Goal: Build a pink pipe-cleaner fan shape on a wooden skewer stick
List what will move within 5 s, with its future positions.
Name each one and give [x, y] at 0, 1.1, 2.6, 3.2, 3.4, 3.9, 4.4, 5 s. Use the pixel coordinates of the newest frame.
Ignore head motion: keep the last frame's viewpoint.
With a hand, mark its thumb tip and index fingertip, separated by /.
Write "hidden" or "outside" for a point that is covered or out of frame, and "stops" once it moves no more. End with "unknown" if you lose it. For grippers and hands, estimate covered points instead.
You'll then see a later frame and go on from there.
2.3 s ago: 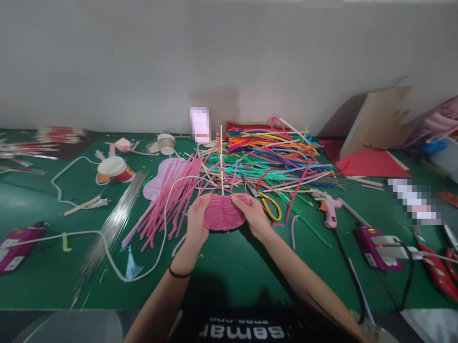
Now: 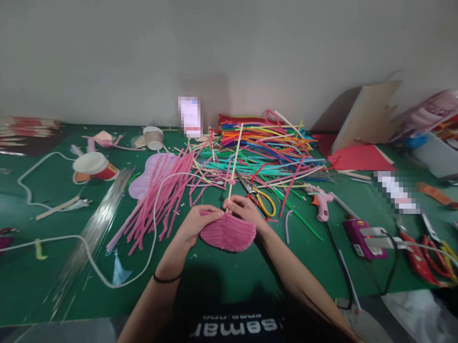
pink pipe-cleaner fan on wooden skewer: [228, 232] [218, 191] [227, 197] [221, 196] [220, 197] [224, 192] stops
left hand: [224, 214]/[222, 214] [196, 193]/[209, 192] [209, 202]/[212, 203] [197, 195]/[198, 194] [193, 195]/[193, 187] [202, 197]/[199, 196] [204, 197]/[202, 201] [206, 196]/[208, 194]
right hand: [228, 203]/[225, 208] [242, 190]/[239, 187] [230, 200]/[235, 188] [235, 196]/[236, 193] [235, 198]/[235, 193] [228, 202]/[226, 203] [229, 202]/[227, 201] [227, 204]/[225, 205]

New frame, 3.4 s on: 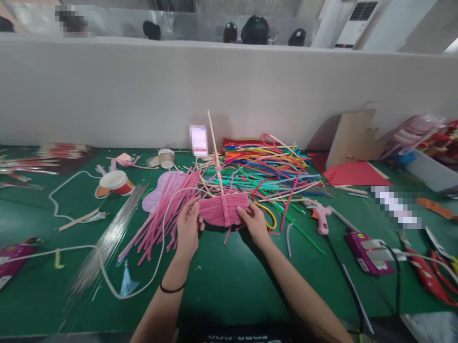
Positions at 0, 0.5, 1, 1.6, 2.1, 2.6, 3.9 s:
pink pipe-cleaner fan on wooden skewer: [224, 209] [228, 203] [231, 202] [230, 204] [229, 201] [233, 201] [225, 231]
left hand: [201, 206]/[201, 199] [208, 207]/[206, 207] [210, 208]/[208, 212] [212, 207]/[213, 206] [203, 203]/[214, 201] [212, 209]/[209, 212] [233, 214]/[237, 217]
right hand: [238, 209]/[238, 205] [231, 212]/[230, 214] [232, 212]/[230, 212] [230, 214]/[229, 216] [233, 211]/[231, 214] [236, 210]/[233, 212] [246, 211]/[245, 216]

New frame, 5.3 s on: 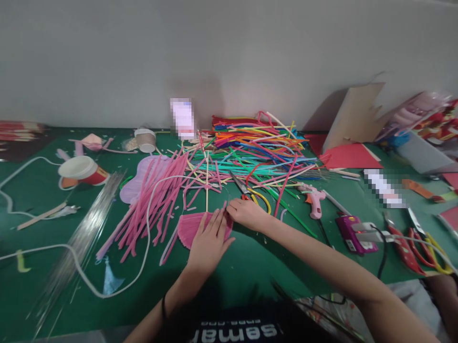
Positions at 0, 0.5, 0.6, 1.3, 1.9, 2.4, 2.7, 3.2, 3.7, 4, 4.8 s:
left hand: [233, 236]/[227, 217] [233, 236]/[228, 216] [233, 236]/[228, 217] [232, 235]/[229, 214] [232, 235]/[230, 214] [232, 236]/[228, 214] [221, 220]/[222, 216] [225, 211]/[223, 214] stops

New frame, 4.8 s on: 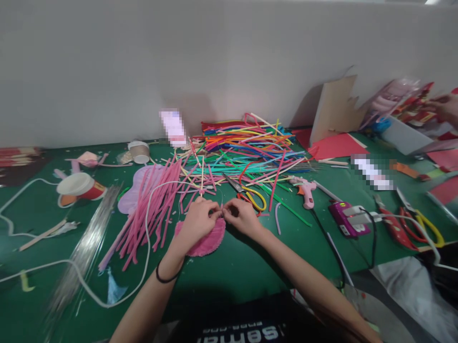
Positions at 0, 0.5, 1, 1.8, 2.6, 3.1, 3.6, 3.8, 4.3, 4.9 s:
pink hot glue gun: [307, 190] [307, 190] [307, 190] [304, 187] [331, 180] [274, 194] [255, 203] [252, 203] [251, 202] [268, 194]
left hand: [219, 212]/[219, 216] [217, 213]/[220, 217] [219, 213]/[221, 211] [224, 239]/[223, 222] [223, 237]/[223, 222] [224, 238]/[223, 222] [224, 238]/[222, 222] [219, 231]/[222, 226] [214, 225]/[216, 224] [195, 179]/[194, 181]
right hand: [224, 212]/[224, 213] [225, 214]/[227, 218] [226, 214]/[225, 219] [285, 197]/[289, 196] [312, 181]/[333, 184] [269, 202]/[277, 202] [256, 212]/[261, 212] [253, 213]/[260, 214] [253, 212]/[259, 216] [260, 203]/[269, 200]

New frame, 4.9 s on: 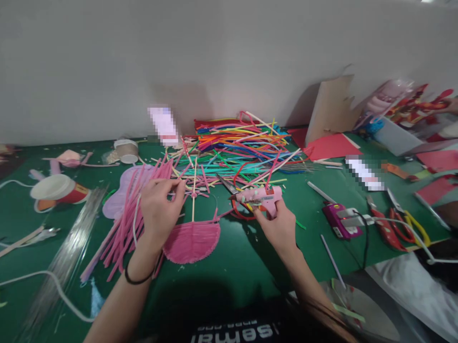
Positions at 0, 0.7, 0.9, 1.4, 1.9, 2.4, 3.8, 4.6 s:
pink hot glue gun: [263, 196] [260, 191] [254, 191] [245, 193] [249, 195] [239, 213] [239, 215] [241, 220]
left hand: [186, 183]/[185, 185] [233, 195]/[232, 184] [239, 202]/[240, 185] [230, 194]/[232, 184] [227, 201]/[229, 182] [226, 199]/[230, 200] [223, 207]/[227, 208] [229, 230]/[229, 238]
right hand: [255, 207]/[264, 203] [257, 205]/[261, 211] [250, 206]/[252, 203] [244, 214]/[240, 200] [252, 213]/[249, 198] [252, 215]/[240, 204] [253, 216]/[239, 207] [255, 227]/[247, 223]

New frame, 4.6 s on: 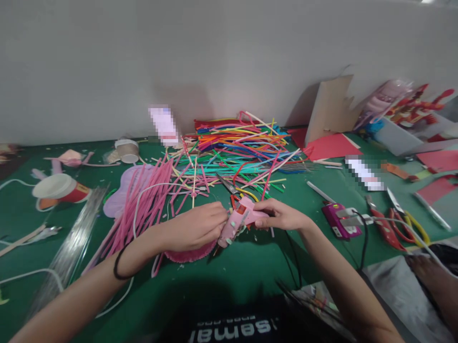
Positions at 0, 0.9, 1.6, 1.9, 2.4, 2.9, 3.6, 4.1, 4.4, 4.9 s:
pink pipe-cleaner fan on wooden skewer: [191, 242] [191, 242] [190, 240] [189, 239] [216, 209] [216, 202] [207, 204] [208, 204] [210, 202] [217, 204]
pink hot glue gun: [239, 219] [301, 186] [299, 193] stops
left hand: [227, 229]/[227, 237] [196, 205]/[200, 205] [220, 245]/[213, 215] [218, 243]/[211, 213] [210, 192]/[216, 189] [212, 178]/[216, 177] [207, 176]/[210, 176] [209, 177]/[208, 174] [211, 176]/[200, 163] [218, 181]/[209, 167]
right hand: [254, 226]/[245, 223] [299, 193]/[299, 196] [236, 219]/[234, 214] [214, 229]/[215, 221] [220, 184]/[219, 180] [220, 174]/[216, 173] [212, 176]/[208, 173] [213, 176]/[212, 173] [213, 175]/[214, 173] [219, 180]/[216, 179]

